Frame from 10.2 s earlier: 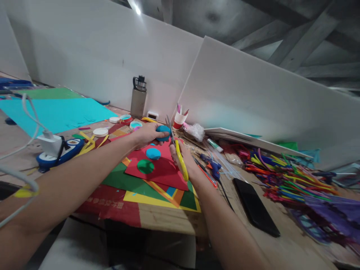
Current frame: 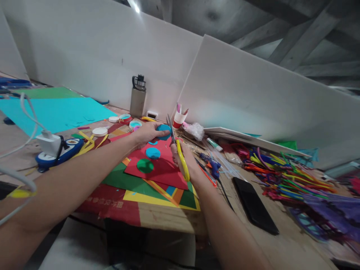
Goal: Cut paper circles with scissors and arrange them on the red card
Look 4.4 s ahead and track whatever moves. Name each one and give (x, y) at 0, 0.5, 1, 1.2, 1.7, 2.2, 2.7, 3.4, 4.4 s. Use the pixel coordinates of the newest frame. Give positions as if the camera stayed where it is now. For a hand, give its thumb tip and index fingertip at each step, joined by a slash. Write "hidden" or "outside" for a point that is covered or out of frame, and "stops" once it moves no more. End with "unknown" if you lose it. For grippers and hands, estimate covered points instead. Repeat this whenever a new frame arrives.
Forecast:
yellow-handled scissors: hidden (177, 150) (181, 149) (179, 159) (178, 164) stops
larger blue paper circle: (163, 132) (161, 132) (158, 133) (151, 132) (155, 134) (165, 135) (159, 135) (162, 130) (164, 134)
purple plastic lid: (138, 129) (138, 129) (138, 129) (138, 129) (138, 129) (138, 129) (139, 132) hidden (164, 133)
left hand: (173, 132)/(171, 132) (170, 134)/(166, 133) (163, 133)/(160, 135) (154, 132)/(153, 131) (155, 130)/(154, 130) (139, 122)/(136, 122) (138, 128)/(134, 128) (160, 129)/(159, 127) (168, 131)/(169, 129)

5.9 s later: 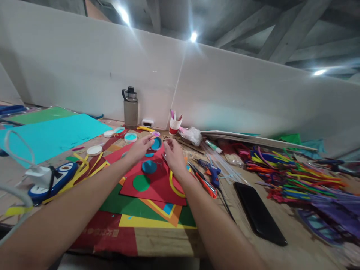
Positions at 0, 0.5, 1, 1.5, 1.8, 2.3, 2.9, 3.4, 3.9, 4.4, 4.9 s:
larger blue paper circle: (156, 143) (152, 142) (148, 141) (141, 139) (153, 145) (160, 148) (164, 146) (163, 146) (161, 145) (160, 145) (165, 148)
purple plastic lid: (155, 144) (157, 145) (146, 142) (141, 140) (153, 146) (159, 149) (162, 146) hidden hidden hidden (146, 142)
left hand: (157, 139)/(159, 136) (159, 153)/(163, 140) (149, 135)/(147, 138) (143, 135)/(141, 135) (156, 142)/(155, 143) (160, 142)/(163, 142) (163, 143)/(164, 141) (163, 146)/(164, 138) (165, 145)/(165, 139) (159, 138)/(162, 141) (145, 132)/(151, 135)
right hand: (164, 143)/(162, 141) (159, 146)/(158, 140) (162, 164)/(158, 164) (148, 191)/(145, 189) (157, 156)/(161, 139) (157, 154)/(159, 140) (164, 148)/(163, 140) (160, 147)/(159, 142) (163, 147)/(164, 145) (163, 146)/(167, 147) (167, 147)/(169, 147)

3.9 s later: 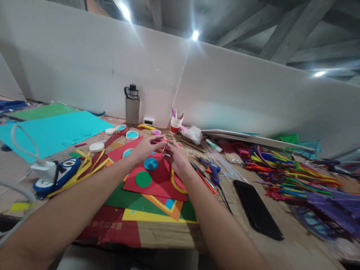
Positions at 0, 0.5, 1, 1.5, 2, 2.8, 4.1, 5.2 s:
larger blue paper circle: (163, 142) (162, 142) (167, 145) (165, 147) (164, 150) (162, 177) (160, 179) (165, 142)
small blue paper circle: (151, 151) (151, 151) (151, 151) (151, 151) (151, 151) (151, 151) (153, 151) (163, 143)
purple plastic lid: hidden hidden (148, 139) (148, 137) (134, 137) hidden (129, 141) (129, 141)
left hand: (167, 142)/(167, 137) (162, 135)/(164, 139) (147, 129)/(153, 132) (145, 128)/(151, 130) (134, 132)/(135, 127) (138, 132)/(139, 128) (151, 153)/(151, 147) (165, 140)/(166, 139)
right hand: (165, 144)/(166, 143) (165, 143)/(169, 144) (169, 144)/(170, 145) (167, 145)/(169, 146) (166, 148)/(168, 146) (162, 171)/(161, 170) (162, 190)/(160, 173) (162, 148)/(166, 137)

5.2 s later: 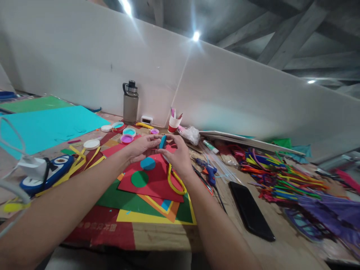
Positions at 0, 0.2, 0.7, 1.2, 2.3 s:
right hand: (160, 147)/(164, 136) (158, 149)/(161, 135) (155, 154)/(157, 135) (162, 150)/(164, 133) (167, 141)/(168, 143)

